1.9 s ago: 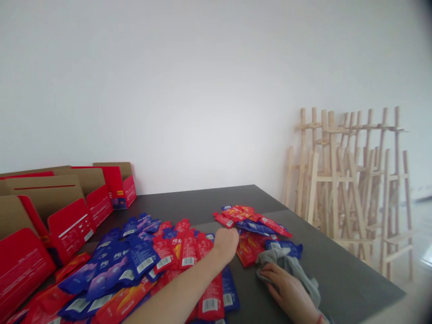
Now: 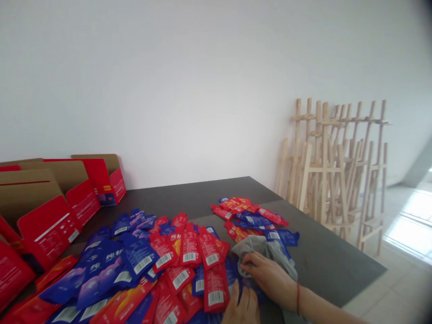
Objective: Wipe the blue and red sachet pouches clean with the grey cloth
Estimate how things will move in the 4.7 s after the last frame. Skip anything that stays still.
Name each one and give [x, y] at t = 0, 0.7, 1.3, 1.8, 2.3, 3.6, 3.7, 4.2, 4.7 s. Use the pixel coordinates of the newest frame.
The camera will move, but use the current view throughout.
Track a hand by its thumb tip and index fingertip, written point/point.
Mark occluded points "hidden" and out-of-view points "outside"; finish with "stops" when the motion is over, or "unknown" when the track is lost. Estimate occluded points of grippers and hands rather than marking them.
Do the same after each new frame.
grey cloth: [265, 252] [267, 251] [266, 252] [291, 259] [292, 259] [269, 262] [277, 274] [273, 258] [278, 253]
blue sachet pouch: [240, 274] [248, 278] [248, 279] [251, 273] [261, 288] hidden hidden hidden [254, 277]
left hand: [258, 309]/[255, 296] [255, 310]/[253, 300] [257, 310]/[253, 301] [255, 306]/[249, 305] [262, 283]/[265, 281] unknown
right hand: [253, 276]/[238, 272] [251, 269]/[236, 265] [247, 265]/[235, 261] [272, 268]/[258, 261] [268, 263]/[260, 265] [260, 293]/[243, 287] [271, 318]/[255, 318] [264, 287]/[244, 277] [258, 268]/[246, 264]

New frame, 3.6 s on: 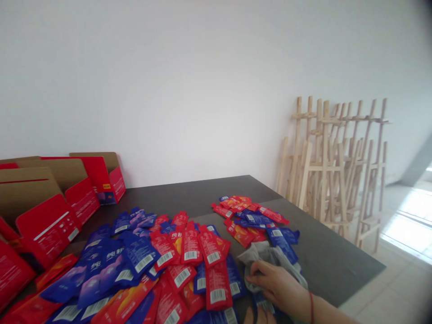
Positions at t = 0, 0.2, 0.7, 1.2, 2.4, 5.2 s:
grey cloth: [270, 259] [278, 271] [273, 256] [279, 251] [284, 251] [277, 252]
blue sachet pouch: hidden hidden hidden [254, 275] [157, 238] [157, 238]
red sachet pouch: [239, 233] [239, 233] [239, 233] [239, 233] [242, 233] [255, 274]
right hand: [261, 290]/[244, 284] [271, 315]/[256, 315] [265, 284]/[245, 274] [259, 265]/[247, 262] [261, 250]/[255, 248] [259, 267]/[244, 261]

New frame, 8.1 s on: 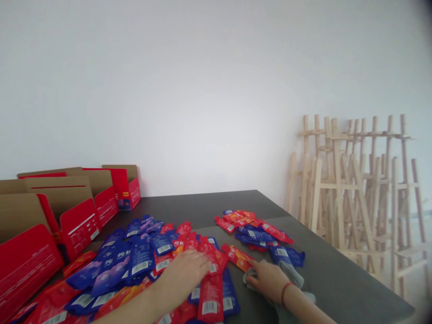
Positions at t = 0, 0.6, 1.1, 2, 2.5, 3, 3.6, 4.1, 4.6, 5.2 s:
grey cloth: [287, 279] [288, 288] [273, 283] [275, 276] [280, 277] [294, 289] [297, 291] [273, 275] [282, 291] [302, 290]
red sachet pouch: [189, 252] [185, 274] stops
red sachet pouch: [238, 257] [243, 272] [239, 268] [245, 273] [250, 282] [255, 300] [256, 289] [251, 302] [248, 291] [251, 289]
left hand: [188, 266]/[202, 265] [240, 276]/[242, 267] [250, 295]/[250, 281] outside/[259, 308] [259, 322]/[259, 315] [259, 300]/[264, 294] [258, 304]/[255, 306] outside outside outside/[265, 320]
right hand: [249, 277]/[248, 266] [252, 276]/[249, 276] [259, 239]/[257, 248] [252, 294]/[241, 291] [243, 256]/[240, 259] [266, 264]/[270, 274] [261, 272]/[260, 282] [248, 293]/[236, 287] outside/[249, 319] [265, 263]/[265, 251]

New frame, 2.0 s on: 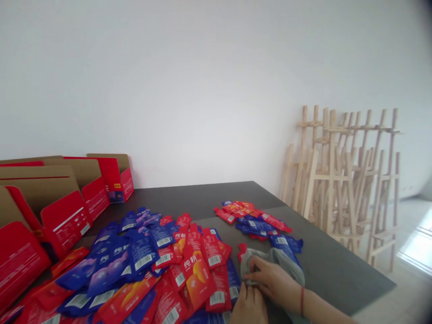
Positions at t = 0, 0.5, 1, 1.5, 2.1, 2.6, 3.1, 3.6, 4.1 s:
grey cloth: [275, 264] [279, 264] [293, 274] [297, 276] [274, 263] [283, 277] [299, 274] [304, 275] hidden
red sachet pouch: [244, 261] [251, 270] [259, 288] [263, 278] [252, 287] [248, 277] [254, 277] [230, 270] [161, 257]
left hand: [261, 308]/[258, 291] [260, 305]/[260, 298] [259, 285]/[264, 280] [260, 291]/[258, 292] [273, 322]/[269, 315] [271, 318]/[266, 318] [273, 307]/[266, 304] [220, 272]/[230, 266] [174, 276]/[190, 262]
right hand: [254, 281]/[243, 278] [244, 246]/[240, 249] [267, 252]/[270, 261] [262, 260]/[260, 269] [250, 280]/[237, 275] [271, 310]/[252, 304] [265, 252]/[264, 239] [275, 256]/[276, 249] unknown

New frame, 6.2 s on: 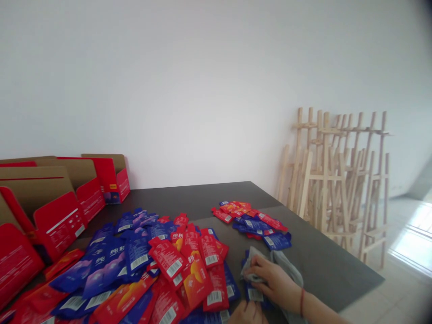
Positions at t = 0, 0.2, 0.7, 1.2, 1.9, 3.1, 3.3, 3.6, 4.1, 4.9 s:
grey cloth: [278, 267] [287, 277] [288, 275] [283, 270] [277, 263] [289, 267] [291, 269] [293, 267] [278, 264] [280, 265]
blue sachet pouch: [252, 283] [251, 273] [256, 264] [252, 248] [247, 273] [246, 264] [243, 261] [240, 262] [145, 254] [144, 255]
blue sachet pouch: [253, 225] [253, 225] [253, 225] [253, 225] [253, 225] [253, 225] [253, 225] [253, 225] [247, 226] [249, 257]
left hand: [268, 314]/[259, 316] [268, 313]/[259, 320] [262, 309]/[269, 303] [258, 282]/[257, 285] [262, 310]/[258, 307] [267, 304]/[261, 285] [263, 296]/[258, 276] [230, 274]/[236, 267] [143, 270]/[151, 258] [260, 308]/[257, 289]
right hand: [255, 284]/[245, 279] [260, 297]/[251, 296] [262, 245]/[260, 252] unknown

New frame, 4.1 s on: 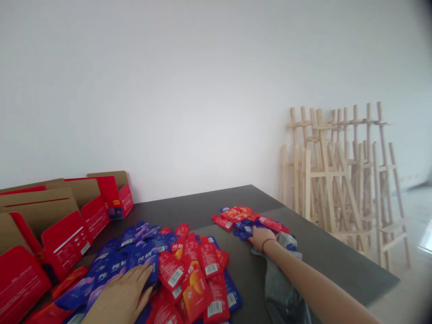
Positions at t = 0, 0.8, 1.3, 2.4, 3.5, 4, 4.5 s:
grey cloth: [282, 270] [282, 270] [275, 262] [298, 272] [301, 278] [285, 270] [286, 278]
blue sachet pouch: [247, 231] [251, 264] [257, 283] [256, 276] [264, 290] [267, 294] [263, 291]
left hand: [143, 284]/[152, 272] [267, 319]/[263, 298] [269, 313]/[263, 312] outside/[263, 310] outside/[266, 322] outside outside
right hand: [243, 244]/[243, 236] [260, 280]/[251, 273] [252, 275]/[248, 276] [269, 264]/[263, 263] [268, 273]/[260, 271] [253, 268]/[249, 267] [276, 308]/[265, 303]

